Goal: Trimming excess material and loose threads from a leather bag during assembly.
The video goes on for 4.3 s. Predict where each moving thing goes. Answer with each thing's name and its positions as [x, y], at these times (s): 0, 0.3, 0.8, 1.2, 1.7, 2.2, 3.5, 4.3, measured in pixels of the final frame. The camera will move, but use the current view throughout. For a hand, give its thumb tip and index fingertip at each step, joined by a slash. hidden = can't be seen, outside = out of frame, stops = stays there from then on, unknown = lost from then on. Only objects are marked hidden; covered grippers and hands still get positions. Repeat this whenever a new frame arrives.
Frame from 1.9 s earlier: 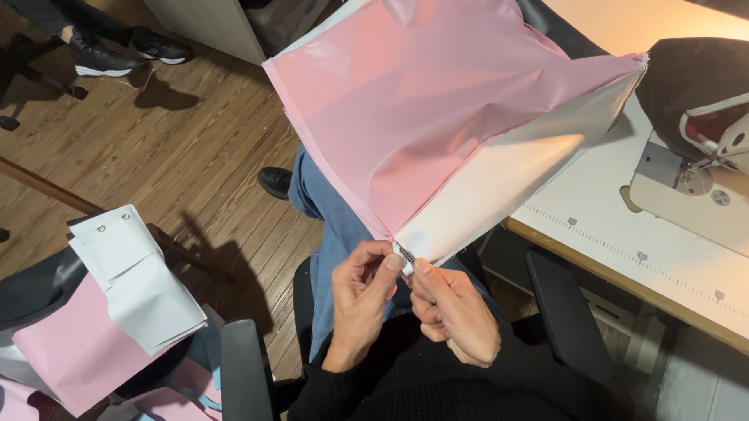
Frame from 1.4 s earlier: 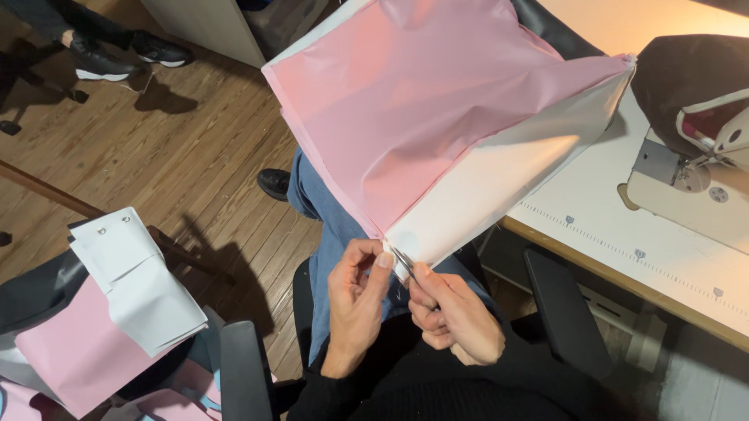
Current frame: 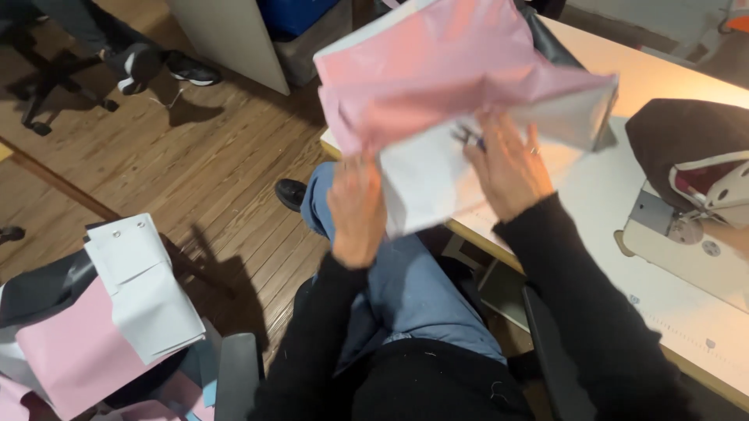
pink and white leather bag: [456, 99] [473, 61] [455, 52] [448, 69] [464, 111] [418, 130] [464, 145] [462, 153]
blue-handled thread snips: [470, 137] [485, 166] [581, 15] [558, 40] [522, 75] [489, 106] [420, 273] [409, 281]
left hand: [369, 175]/[365, 152] [396, 129]/[390, 122] [374, 89]/[346, 82] [384, 112]/[360, 102] [413, 143]/[416, 153] [383, 233]/[389, 238] [390, 245]/[384, 248] [388, 250]/[390, 253]
right hand: [468, 152]/[479, 112] [485, 178]/[500, 184] [571, 14]/[587, 19] [546, 48]/[568, 45] [579, 25]/[589, 14] [488, 121]/[492, 102] [435, 266]/[415, 286] [413, 270]/[402, 295]

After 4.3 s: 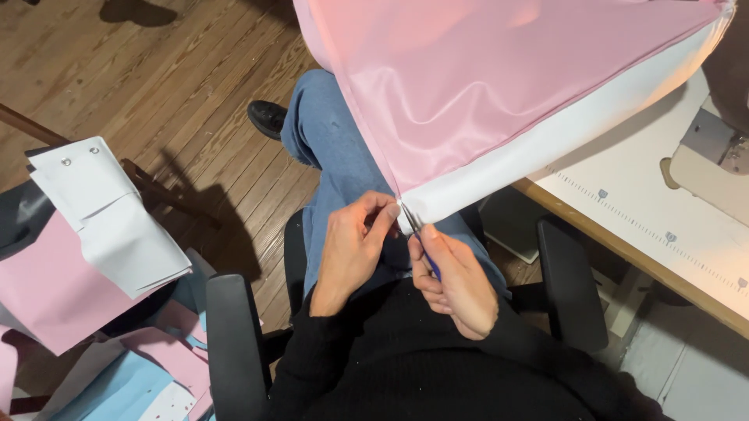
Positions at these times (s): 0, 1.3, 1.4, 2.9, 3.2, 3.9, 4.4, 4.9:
pink and white leather bag: [491, 76] [483, 85] [484, 83] [479, 72] [476, 53] [488, 69] [471, 72] [454, 80]
blue-handled thread snips: [423, 242] [415, 228] [415, 226] [489, 147] [455, 134] [494, 99] [412, 246] [415, 238]
left hand: [395, 205]/[396, 208] [394, 207]/[394, 211] [394, 207]/[394, 211] [396, 207]/[386, 213] [393, 203]/[384, 213] [384, 205]/[388, 212] [385, 210]/[390, 217] [381, 215]/[382, 218]
right hand: [427, 228]/[413, 258] [425, 223]/[416, 252] [423, 222]/[416, 253] [485, 162]/[483, 160] [452, 144]/[452, 141] [503, 110]/[487, 131] [431, 239]/[420, 269] [422, 233]/[415, 263]

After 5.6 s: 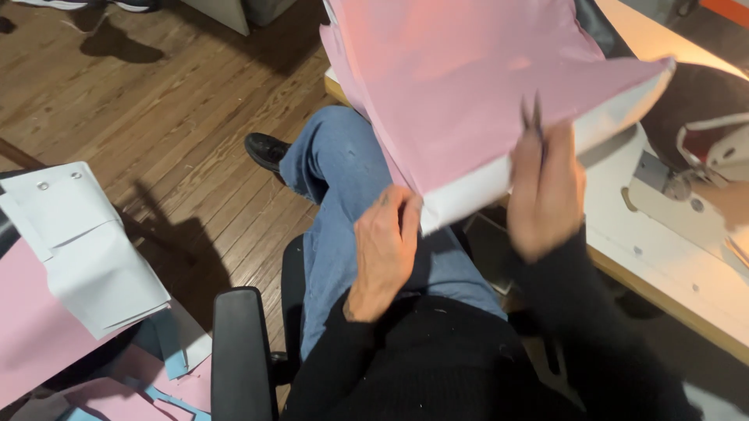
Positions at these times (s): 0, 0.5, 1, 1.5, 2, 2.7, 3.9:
pink and white leather bag: [486, 88] [492, 59] [498, 71] [493, 81] [487, 78] [483, 77] [480, 73]
blue-handled thread snips: [532, 122] [589, 77] [505, 125] [478, 223] [478, 212] [474, 208] [474, 206]
left hand: [415, 197]/[411, 200] [465, 185]/[459, 184] [451, 186]/[448, 185] [461, 193]/[462, 197] stops
right hand: [532, 136]/[526, 156] [594, 84]/[568, 108] [514, 133]/[499, 154] [495, 224]/[490, 256] [490, 210]/[489, 244] [486, 208]/[485, 238] [485, 207]/[485, 236]

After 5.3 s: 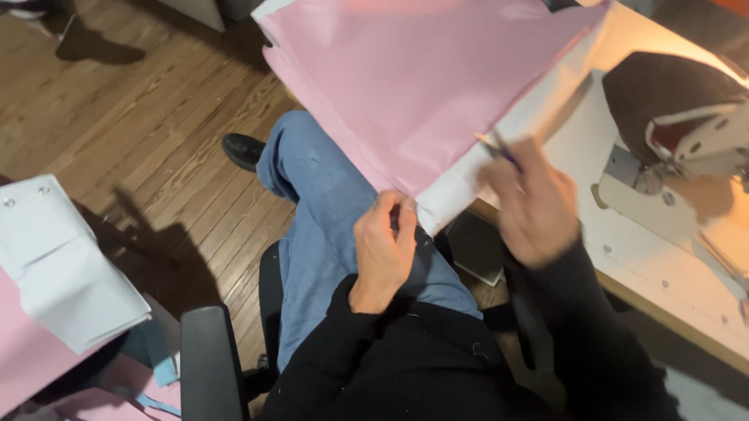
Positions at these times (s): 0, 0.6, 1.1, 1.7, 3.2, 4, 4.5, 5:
pink and white leather bag: [433, 84] [442, 99] [434, 80] [434, 95] [429, 114] [435, 106] stops
blue-handled thread snips: [501, 149] [476, 152] [504, 158] [421, 224] [435, 120] [417, 228] [407, 221] [408, 226]
left hand: [412, 204]/[409, 209] [415, 214]/[409, 216] [402, 215]/[405, 219] [409, 221]/[409, 221] [398, 213]/[395, 222] [394, 214]/[396, 224] stops
right hand: [495, 154]/[495, 164] [473, 155]/[477, 165] [501, 160]/[494, 176] [433, 222]/[436, 255] [431, 121]/[448, 124] [431, 228]/[432, 261] [420, 218]/[423, 253] [420, 228]/[423, 261]

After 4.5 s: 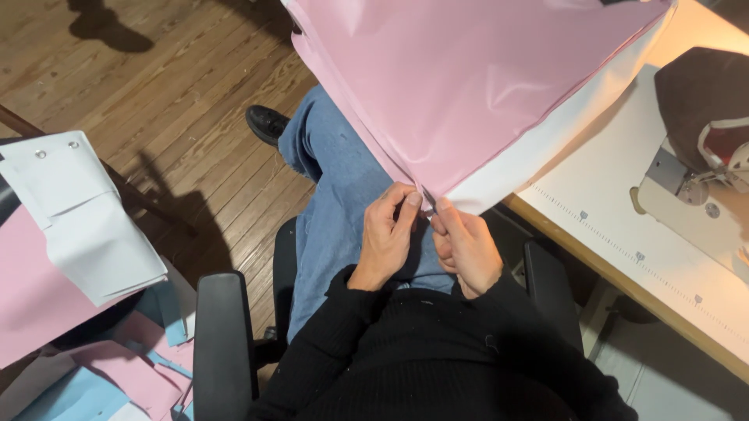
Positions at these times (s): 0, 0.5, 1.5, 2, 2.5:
blue-handled thread snips: [431, 201] [431, 207] [429, 208] [483, 107] [444, 91]
right hand: [445, 199]/[445, 235] [443, 209]/[444, 243] [442, 210]/[445, 244] [489, 124]/[492, 136] [441, 102]/[461, 111]

